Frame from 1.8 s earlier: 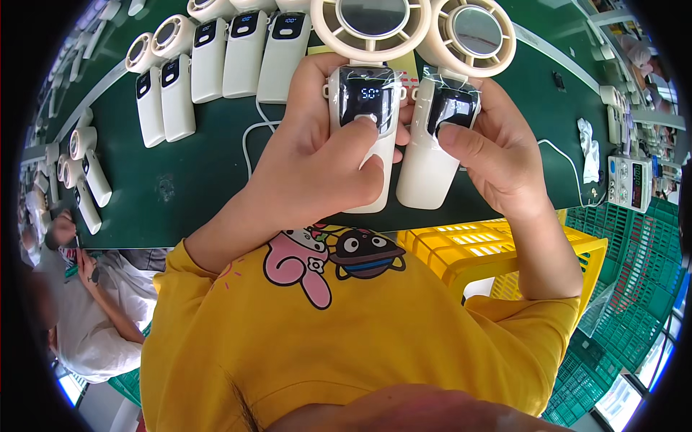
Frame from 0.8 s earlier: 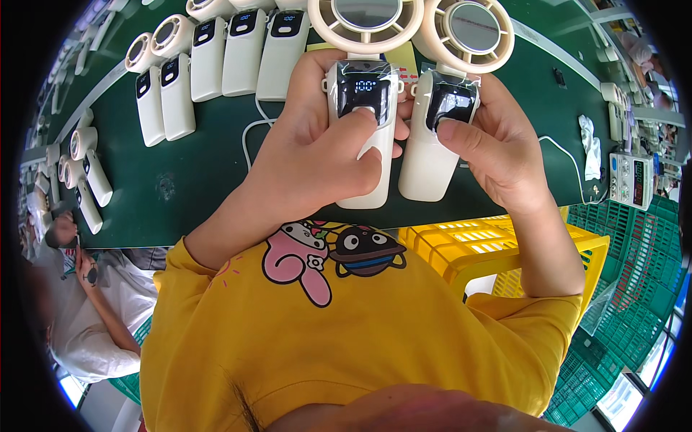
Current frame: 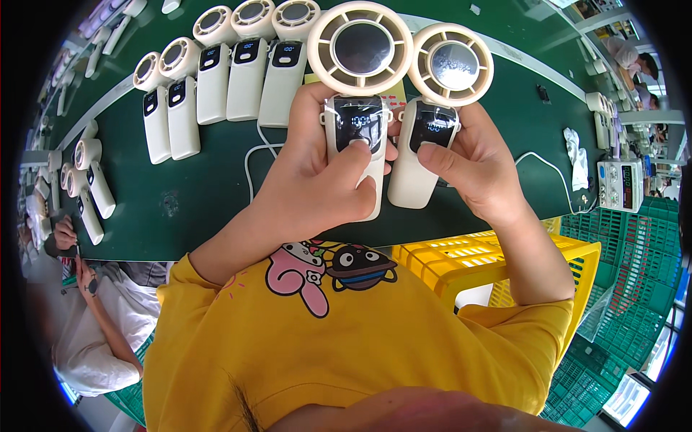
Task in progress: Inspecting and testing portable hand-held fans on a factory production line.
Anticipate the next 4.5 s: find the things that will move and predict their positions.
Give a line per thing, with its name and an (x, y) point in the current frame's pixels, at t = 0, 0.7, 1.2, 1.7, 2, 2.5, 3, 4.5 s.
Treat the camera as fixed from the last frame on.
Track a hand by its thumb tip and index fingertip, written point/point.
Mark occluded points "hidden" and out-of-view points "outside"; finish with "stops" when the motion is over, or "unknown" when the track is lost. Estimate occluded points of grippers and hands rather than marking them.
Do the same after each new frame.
cream hand-held fan: (359, 114) (359, 116) (359, 116) (361, 117) (363, 118) (368, 123) (465, 100) (477, 82)
cream hand-held fan: (435, 117) (437, 116) (439, 117) (441, 118) (442, 118) (446, 116) (492, 104) (505, 103)
left hand: (366, 164)/(353, 88) (367, 169)/(358, 90) (366, 171)/(359, 89) (366, 171)/(357, 90) (367, 173)/(360, 94) (373, 172)/(367, 102) (481, 110)/(470, 109) (126, 147)/(123, 133)

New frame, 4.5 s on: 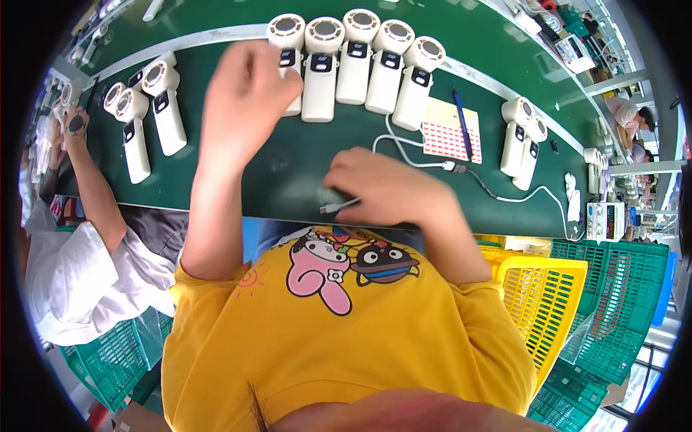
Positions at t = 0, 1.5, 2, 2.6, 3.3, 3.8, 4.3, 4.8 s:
cream hand-held fan: (288, 63) (401, 108) (248, 56) hidden hidden (104, 238) (389, 87) (379, 84)
white charging cable: (381, 140) hidden (438, 91) (479, 160) (424, 170) (418, 185) (423, 166) (417, 166)
left hand: (291, 78)/(280, 66) (369, 150)/(368, 117) (201, 118)/(253, 76) unknown
right hand: (344, 201)/(337, 186) (450, 62)/(413, 53) (411, 107)/(387, 85) (460, 285)/(439, 288) (411, 74)/(396, 93) (378, 93)/(377, 114) (401, 114)/(397, 129) (390, 120)/(387, 125)

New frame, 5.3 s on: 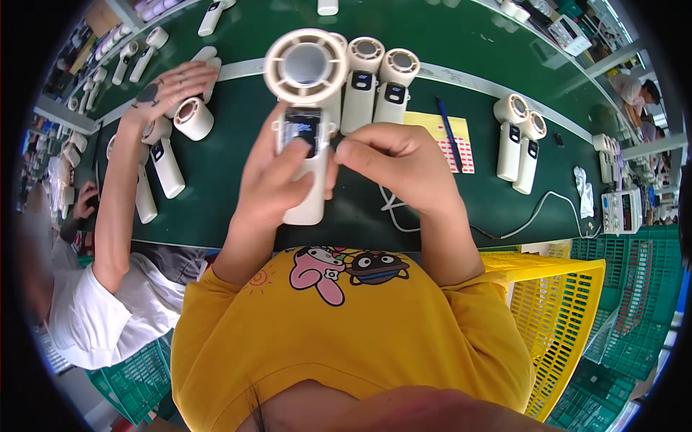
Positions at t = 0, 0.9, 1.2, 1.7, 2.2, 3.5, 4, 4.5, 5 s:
cream hand-held fan: (304, 124) (251, 36) outside outside stops
cream hand-held fan: (298, 99) (298, 99) (298, 99) (294, 95) (353, 141) (102, 211) (317, 140) (319, 130) (215, 107)
white charging cable: (389, 207) (397, 195) (391, 199) (388, 195) (391, 186) (385, 204) (386, 202) (389, 209) (394, 193)
left hand: (299, 152)/(306, 93) (212, 49)/(238, 43) (259, 21)/(259, 22) (298, 120)/(279, 115) (335, 192)/(317, 167) (97, 256)/(97, 145) (302, 156)/(335, 127) (314, 164)/(323, 102) (184, 135)/(219, 82)
right hand: (350, 151)/(344, 157) (370, 143)/(366, 147) (371, 140)/(365, 141) (384, 105)/(370, 112) (406, 91)/(390, 71) (340, 140)/(332, 149) (348, 155)/(351, 166) (346, 151)/(343, 152) (366, 132)/(357, 136)

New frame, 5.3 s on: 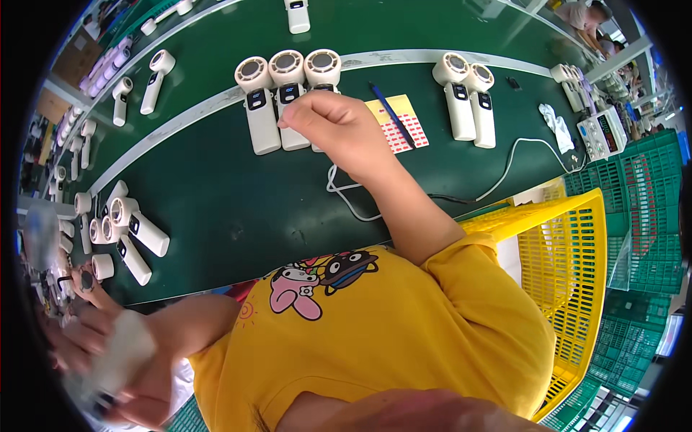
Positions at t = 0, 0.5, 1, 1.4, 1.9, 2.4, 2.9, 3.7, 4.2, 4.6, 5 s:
cream hand-held fan: (108, 367) (200, 171) (225, 162) (226, 162) (225, 163) (220, 163) (214, 169) (149, 210) stops
cream hand-held fan: (258, 104) (258, 104) (258, 104) (258, 104) (258, 104) (258, 104) (258, 104) (255, 107) (285, 136) (294, 166) (101, 233)
white charging cable: (339, 190) (325, 194) (316, 199) (319, 197) (318, 200) (317, 199) (322, 200) (328, 194) (330, 187) (336, 226) (329, 199)
left hand: (130, 411)/(81, 372) (216, 196)/(197, 138) (242, 199)/(226, 137) (240, 193)/(222, 136) (240, 193)/(221, 135) (238, 189)/(217, 134) (227, 187)/(212, 144) (265, 119)/(249, 135) (281, 192)/(281, 181) (295, 214)/(286, 180) (118, 266)/(111, 207)
right hand: (294, 121)/(288, 128) (293, 123)/(291, 129) (291, 129)/(288, 135) (291, 130)/(288, 135) (287, 132)/(287, 138) (287, 134)/(287, 139) (284, 135)/(285, 140) (288, 113)/(288, 121) (332, 77)/(309, 79) (334, 87)/(296, 85) (286, 130)/(271, 120)

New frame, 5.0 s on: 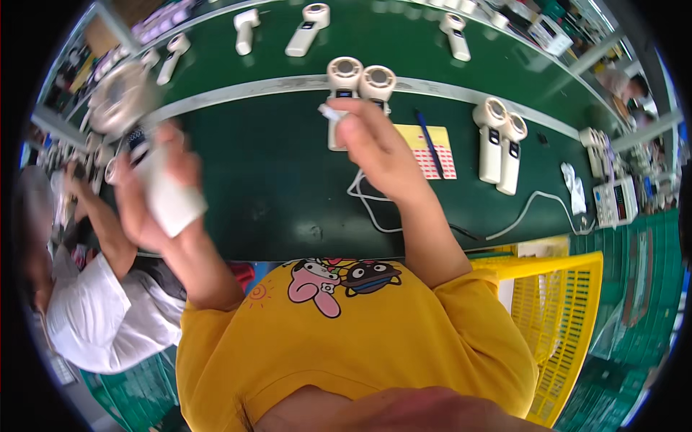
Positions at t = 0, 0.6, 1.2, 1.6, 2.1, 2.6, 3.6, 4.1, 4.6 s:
cream hand-held fan: (146, 151) (160, 325) (119, 252) (149, 308) (293, 131) (279, 140) (277, 136) (117, 178) (235, 69)
white charging cable: (362, 198) (370, 207) (381, 219) (381, 218) (364, 194) (358, 200) (358, 200) (365, 197) (374, 191)
left hand: (142, 194)/(154, 137) (101, 328)/(71, 269) (133, 349)/(73, 253) (73, 283)/(49, 209) (273, 141)/(303, 128) (287, 171)/(309, 121) (295, 178)/(306, 117) (109, 199)/(117, 156) (219, 91)/(229, 75)
right hand: (345, 124)/(330, 112) (319, 143)/(323, 156) (318, 137)/(323, 148) (323, 141)/(329, 151) (341, 133)/(339, 143) (331, 158)/(337, 167) (329, 162)/(323, 167) (348, 124)/(343, 134) (353, 122)/(348, 134)

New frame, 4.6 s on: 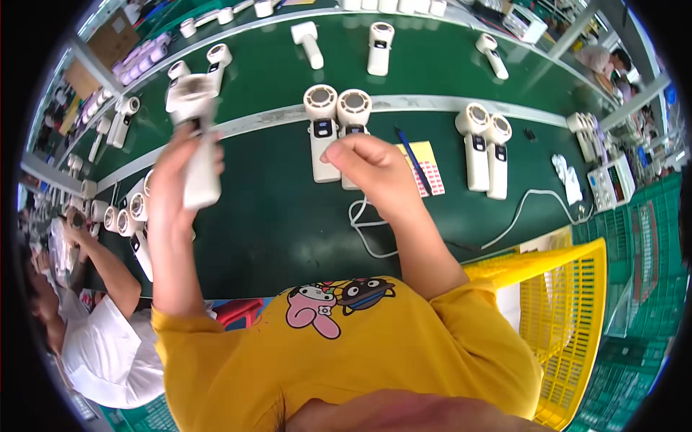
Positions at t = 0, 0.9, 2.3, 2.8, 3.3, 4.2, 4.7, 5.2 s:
cream hand-held fan: (197, 138) (368, 37) stops
cream hand-held fan: (322, 132) (303, 137) (150, 379) (112, 355) (112, 337) (127, 320) (238, 174) (240, 173)
white charging cable: (358, 225) (351, 212) (365, 239) (359, 237) (372, 251) (384, 209) (344, 235) (344, 235)
left hand: (192, 146)/(200, 125) (303, 172)/(302, 173) (94, 359)/(67, 284) (87, 362)/(69, 315) (187, 415)/(152, 388) (103, 317)/(99, 255) (235, 177)/(238, 173) (227, 184)/(227, 180)
right hand: (327, 159)/(324, 171) (372, 115)/(360, 118) (312, 153)/(300, 164) (294, 179)/(296, 185) (287, 208)/(296, 205) (288, 219)/(296, 214) (386, 78)/(396, 81) (445, 61)/(461, 65)

